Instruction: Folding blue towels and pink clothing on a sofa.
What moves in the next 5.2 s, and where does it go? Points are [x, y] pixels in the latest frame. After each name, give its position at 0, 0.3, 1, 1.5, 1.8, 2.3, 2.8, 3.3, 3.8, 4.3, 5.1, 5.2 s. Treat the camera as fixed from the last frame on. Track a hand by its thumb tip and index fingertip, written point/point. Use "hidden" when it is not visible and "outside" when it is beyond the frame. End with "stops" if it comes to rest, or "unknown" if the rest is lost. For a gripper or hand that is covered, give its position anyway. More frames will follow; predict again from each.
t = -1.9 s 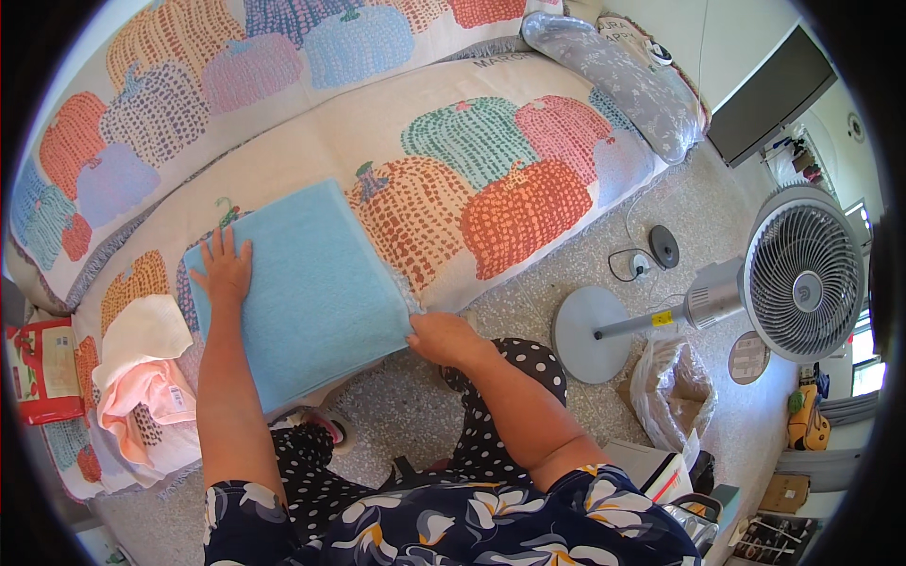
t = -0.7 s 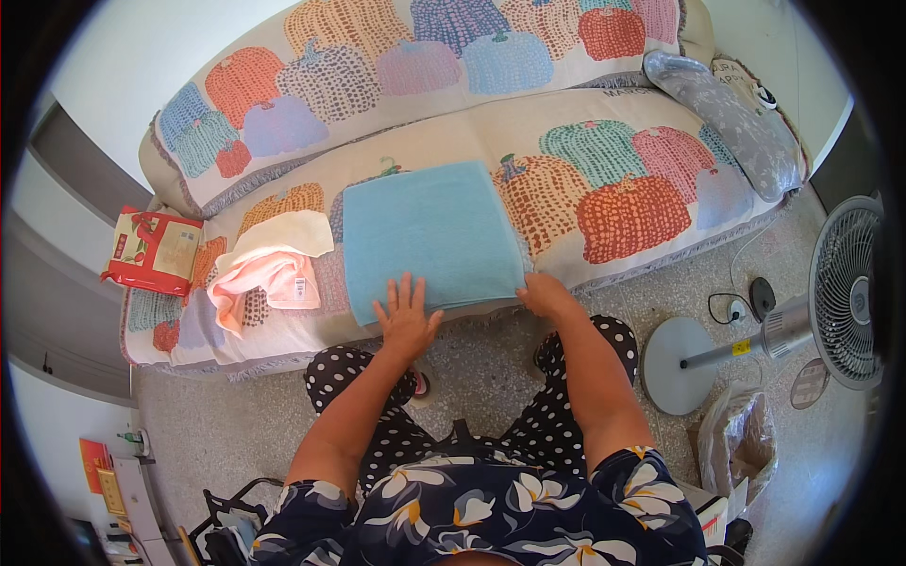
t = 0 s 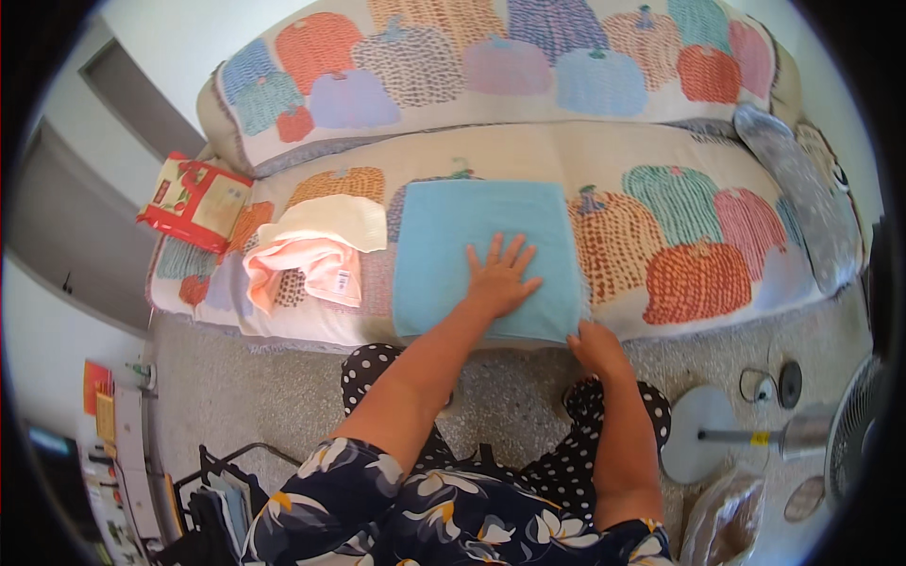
left hand: [536, 280]/[529, 247] [531, 256]/[518, 226] [466, 317]/[456, 280] [405, 309]/[385, 292] [412, 313]/[400, 322] [412, 330]/[399, 338] [400, 333]/[392, 345] [389, 326]/[381, 330] [393, 321]/[387, 326] [390, 321]/[380, 327] [464, 305]/[456, 269] [484, 303]/[480, 267]
right hand: [568, 337]/[578, 334] [569, 336]/[579, 334] [566, 331]/[577, 329] [572, 331]/[581, 332] [575, 330]/[582, 334] [576, 333]/[583, 339] [567, 332]/[573, 340] [555, 329]/[562, 337] stops

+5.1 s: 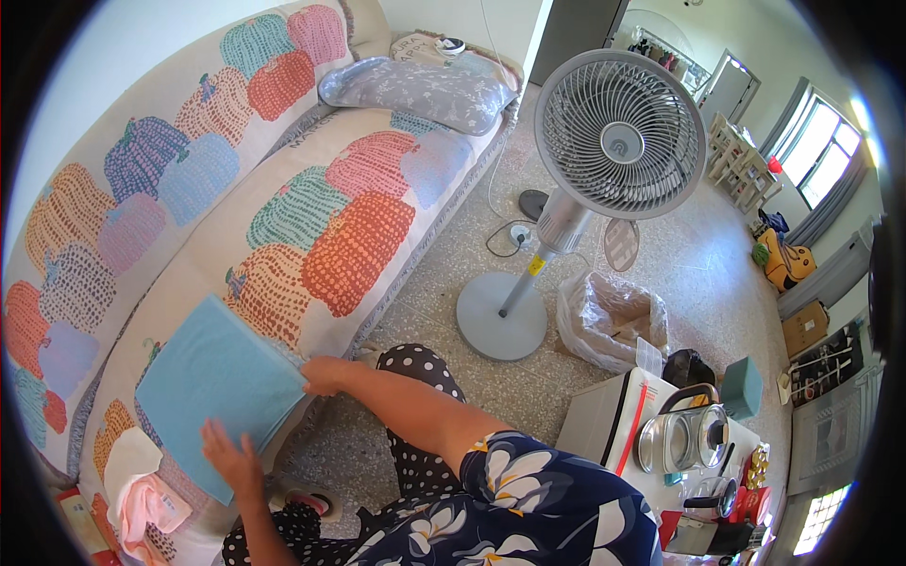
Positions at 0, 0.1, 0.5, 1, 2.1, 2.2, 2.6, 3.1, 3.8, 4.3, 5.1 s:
left hand: [240, 437]/[210, 420] [249, 422]/[221, 401] [205, 450]/[180, 436] [215, 511]/[185, 495] [176, 391]/[154, 388] [170, 387]/[148, 386] [165, 390]/[144, 387] [186, 435]/[165, 427] [241, 491]/[210, 467] [236, 475]/[200, 445] [252, 481]/[194, 435]
right hand: [309, 390]/[318, 386] [310, 390]/[318, 383] [309, 392]/[316, 385] [301, 394]/[304, 386] [327, 381]/[335, 373] [324, 386]/[332, 376] [326, 391]/[331, 382] [308, 395]/[310, 388] [306, 391]/[307, 384] [310, 392]/[310, 384] [309, 391]/[315, 383]

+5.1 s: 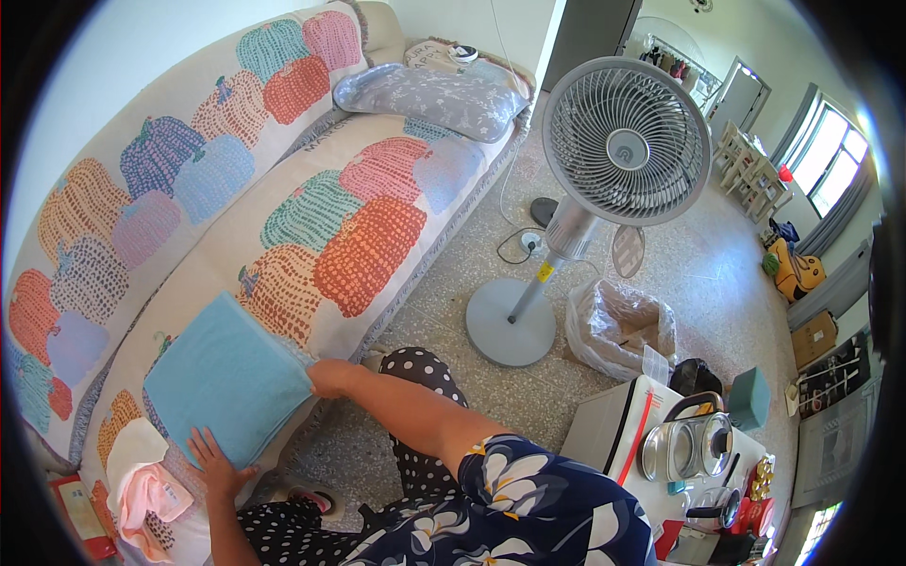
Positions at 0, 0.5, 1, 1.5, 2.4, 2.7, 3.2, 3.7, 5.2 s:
left hand: [255, 478]/[200, 431] [274, 505]/[229, 468] [253, 436]/[222, 419] [223, 394]/[197, 385] [216, 373]/[194, 366] [236, 403]/[211, 393] [272, 441]/[242, 426] [225, 441]/[198, 430] [182, 406]/[161, 403]
right hand: [315, 391]/[321, 384] [308, 394]/[309, 388] [322, 382]/[324, 371] [324, 386]/[330, 375] [327, 385]/[333, 373] [325, 377]/[331, 368] [326, 375]/[336, 372] [324, 381]/[335, 378] [318, 395]/[324, 387]

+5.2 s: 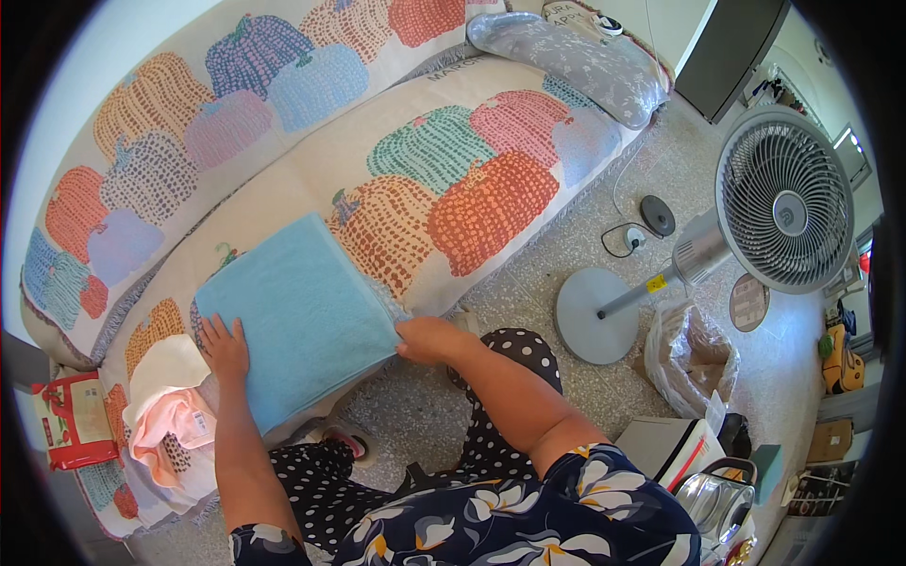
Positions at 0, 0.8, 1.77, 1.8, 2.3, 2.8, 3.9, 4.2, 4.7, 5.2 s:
left hand: [236, 323]/[212, 315] [289, 386]/[252, 372] [255, 360]/[230, 343] [251, 359]/[225, 343] [255, 368]/[225, 356] [275, 391]/[245, 370] [244, 358]/[220, 344] [264, 376]/[236, 357] [293, 400]/[261, 376] [319, 358]/[295, 329]

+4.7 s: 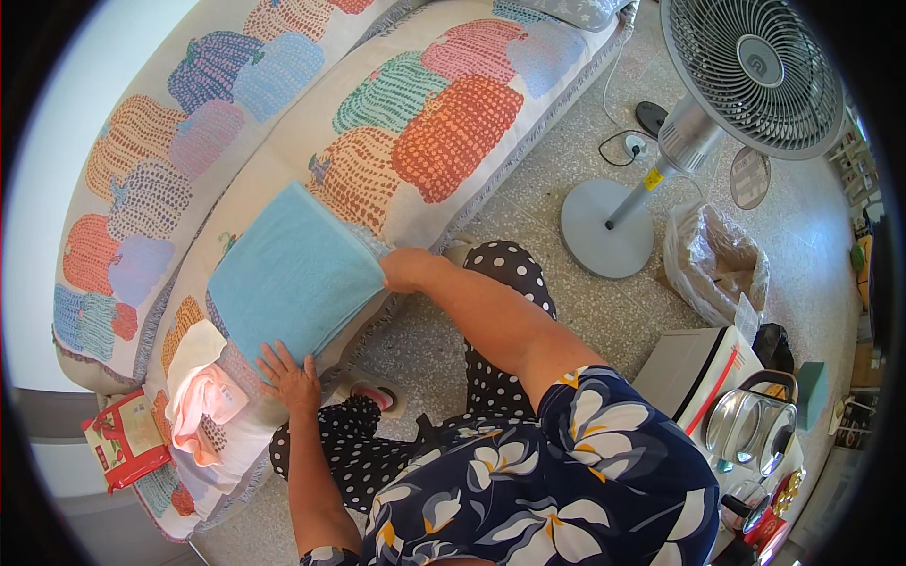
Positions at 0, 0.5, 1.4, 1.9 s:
left hand: [308, 359]/[276, 343] [322, 312]/[297, 291] [316, 216]/[295, 204] [313, 200]/[294, 188]

